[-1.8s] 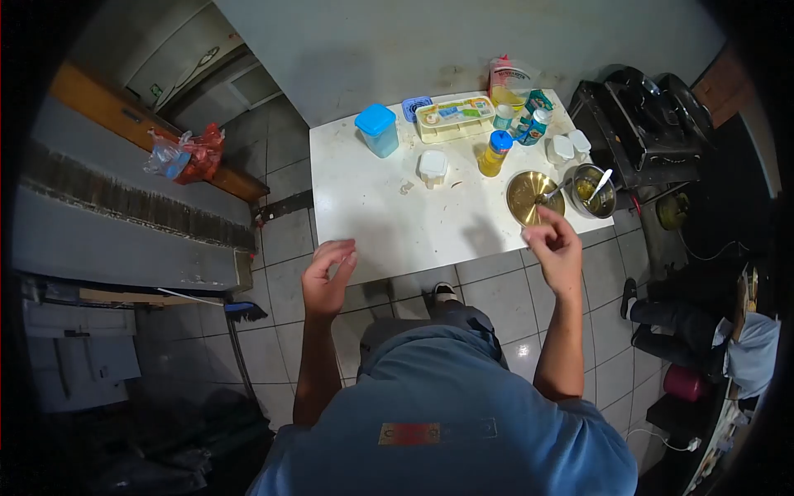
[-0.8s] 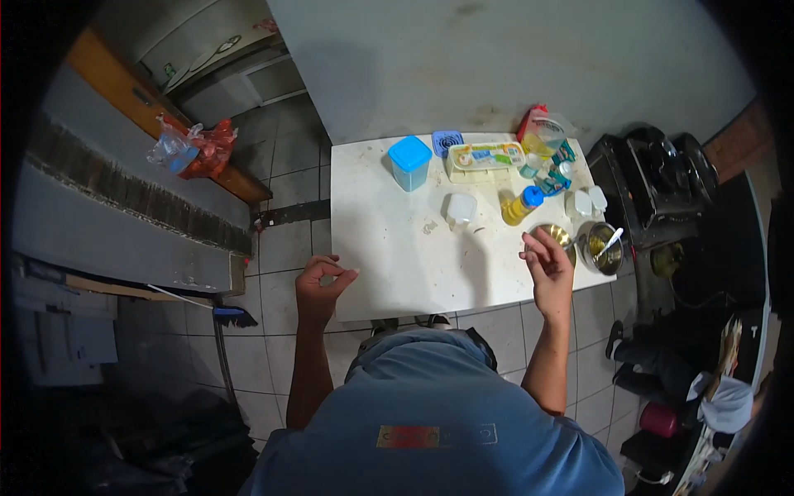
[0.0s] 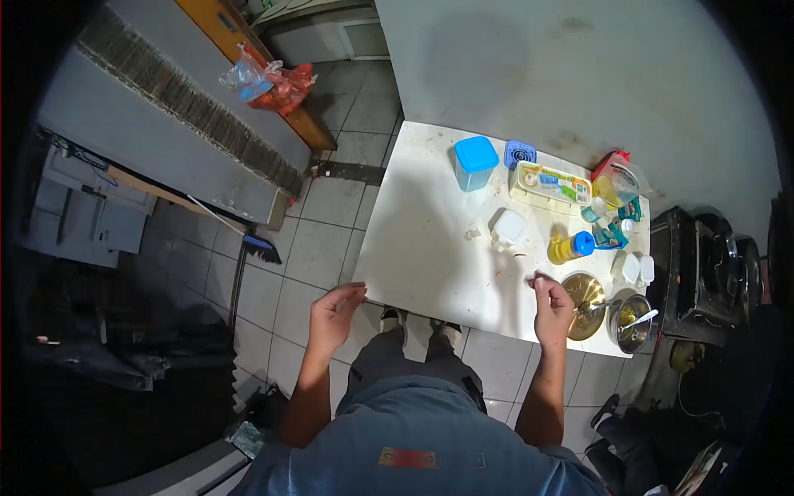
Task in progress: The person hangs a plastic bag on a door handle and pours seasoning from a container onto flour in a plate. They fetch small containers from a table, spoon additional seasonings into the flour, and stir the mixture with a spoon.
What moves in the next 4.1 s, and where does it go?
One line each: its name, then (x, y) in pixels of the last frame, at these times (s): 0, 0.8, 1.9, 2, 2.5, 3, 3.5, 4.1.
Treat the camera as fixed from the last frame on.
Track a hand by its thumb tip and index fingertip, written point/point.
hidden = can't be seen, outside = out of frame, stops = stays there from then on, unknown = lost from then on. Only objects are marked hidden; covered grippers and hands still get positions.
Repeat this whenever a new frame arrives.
white-lidded container of yellow seasoning: (507, 228) (507, 228) (507, 228) (507, 228) (507, 228) (507, 228) (507, 228) (491, 220)
left hand: (360, 297)/(364, 291) (218, 365)/(224, 366) (196, 237)/(195, 232) (198, 222)/(197, 218) (200, 137)/(207, 137) (223, 111)/(230, 109) (266, 125)/(273, 127) (267, 201)/(271, 200)
right hand: (537, 283)/(535, 275) (353, 373)/(337, 351) (258, 216)/(265, 194) (263, 202)/(274, 185) (231, 146)/(240, 144) (244, 156)/(254, 155) (414, 198)/(438, 205) (458, 199)/(490, 198)

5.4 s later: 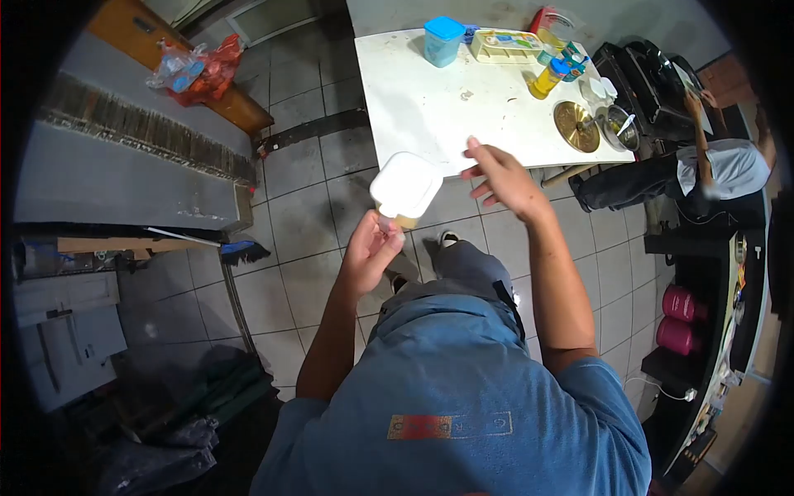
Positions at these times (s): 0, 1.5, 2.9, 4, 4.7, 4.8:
white-lidded container of yellow seasoning: (406, 190) (442, 109) (471, 119) (420, 190) (396, 232) (395, 231)
small white-lidded seasoning container: (593, 91) (607, 78) (483, 135) stops
small white-lidded seasoning container: (608, 88) (608, 88) (607, 85) (550, 108) (500, 114) (499, 113)
left hand: (401, 236)/(396, 230) (502, 85)/(501, 82) (538, 102)/(536, 99) (482, 177)/(482, 174) (454, 227)/(454, 224) (453, 226)/(451, 221)
right hand: (470, 143)/(469, 159) (614, 78)/(607, 83) (610, 78)/(613, 87) (560, 108)/(562, 115) (508, 122)/(514, 121) (511, 119)/(517, 118)

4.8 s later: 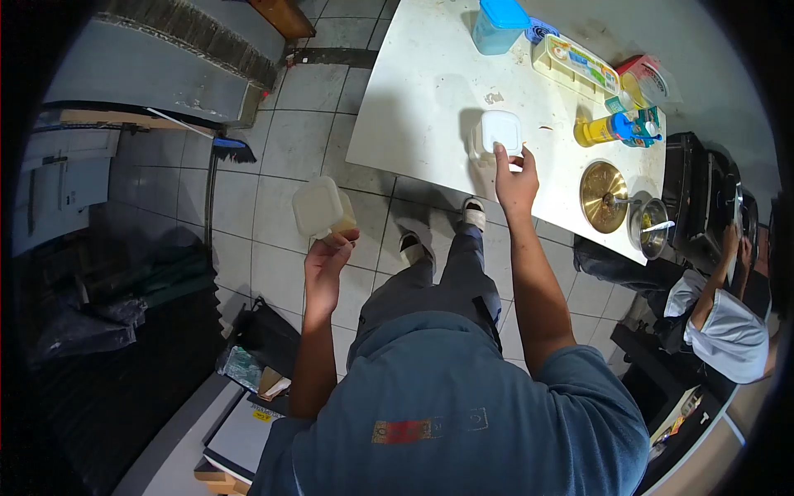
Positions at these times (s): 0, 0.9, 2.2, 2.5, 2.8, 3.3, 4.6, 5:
white-lidded container of yellow seasoning: (323, 208) (325, 221) outside outside outside outside outside outside
small white-lidded seasoning container: (483, 144) (483, 146) outside outside outside outside outside outside
small white-lidded seasoning container: (500, 133) (496, 137) outside outside outside outside outside outside
left hand: (345, 247)/(346, 240) (352, 257)/(353, 253) outside outside outside outside outside outside
right hand: (505, 148)/(518, 149) (494, 169)/(484, 170) outside outside outside outside outside outside

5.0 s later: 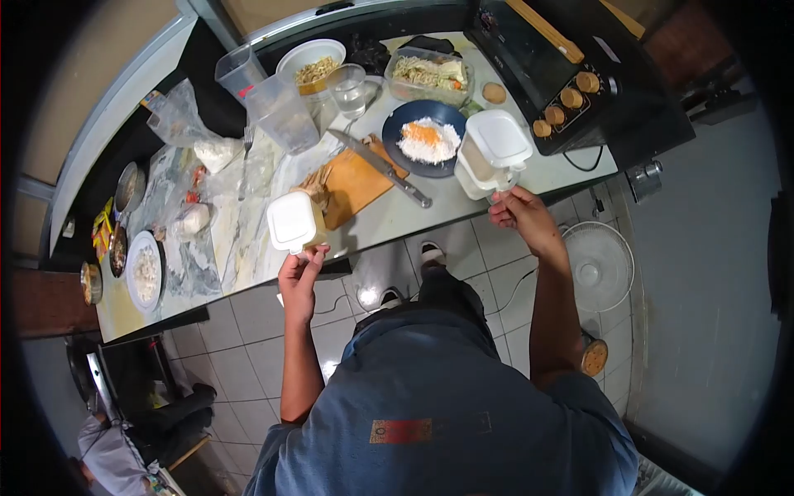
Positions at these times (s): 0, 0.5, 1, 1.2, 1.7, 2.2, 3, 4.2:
white-lidded container of yellow seasoning: (295, 222) (347, 133) (338, 123) (328, 123) (334, 113) (336, 126) (295, 187) (386, 127)
small white-lidded seasoning container: (479, 172) (506, 61) (484, 37) (479, 41) (475, 48) stops
small white-lidded seasoning container: (496, 141) (512, 33) (488, 18) (485, 22) (479, 32) stops
left hand: (317, 256)/(316, 258) (374, 164)/(373, 165) (361, 151)/(362, 149) (352, 148)/(351, 147) (357, 138)/(354, 135) (358, 151)/(355, 150) (323, 213)/(319, 212) (377, 161)/(382, 156)
right hand: (502, 192)/(493, 201) (523, 68)/(513, 72) (494, 47)/(485, 51) (487, 50)/(479, 53) (478, 57)/(471, 59) (490, 58)/(486, 63) (341, 90)/(342, 49) (415, 88)/(411, 76)

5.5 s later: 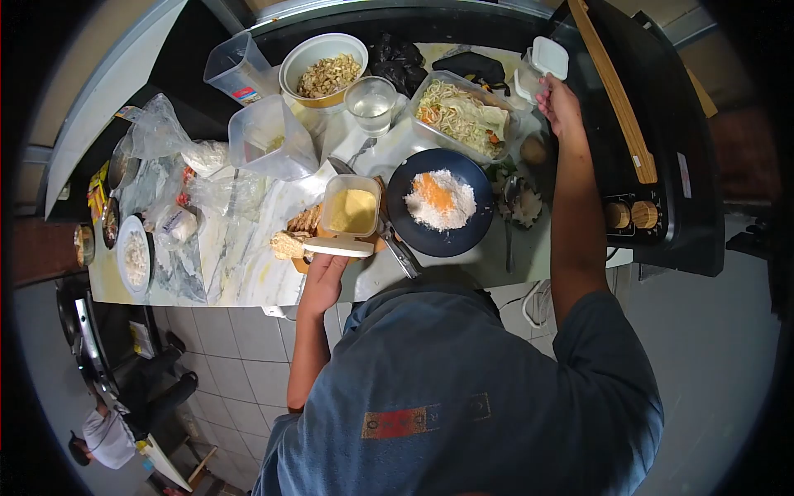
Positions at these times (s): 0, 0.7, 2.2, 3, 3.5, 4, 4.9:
white-lidded container of yellow seasoning: (350, 211) (340, 223) outside outside outside outside outside
small white-lidded seasoning container: (546, 61) (534, 79) hidden hidden hidden hidden hidden
left hand: (343, 253)/(353, 244) (334, 262)/(350, 261) outside outside outside outside outside
right hand: (548, 74)/(538, 79) (551, 138)/(545, 134) outside outside outside outside (138, 467)/(138, 464)

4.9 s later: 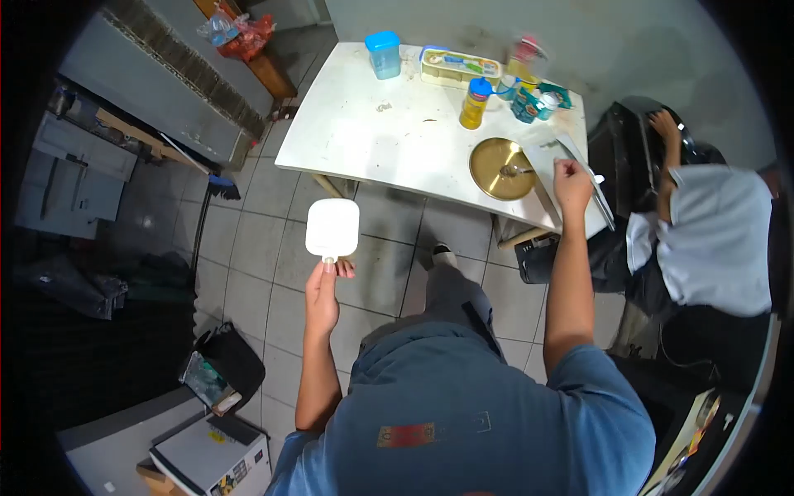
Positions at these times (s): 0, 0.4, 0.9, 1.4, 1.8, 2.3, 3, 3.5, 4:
white-lidded container of yellow seasoning: (333, 228) (369, 121) (379, 94) (361, 111) (317, 221) outside outside outside outside
small white plastic spoon: hidden (548, 80) (550, 88) (549, 84) (508, 44) outside outside outside outside
left hand: (327, 261)/(343, 275) (366, 139)/(381, 151) (377, 106)/(390, 119) (361, 128)/(376, 140) (320, 253)/(345, 256) outside outside outside outside
right hand: (560, 161)/(562, 164) (551, 85)/(561, 93) (550, 87)/(556, 90) (552, 82)/(555, 82) (522, 56)/(522, 60) outside outside outside outside

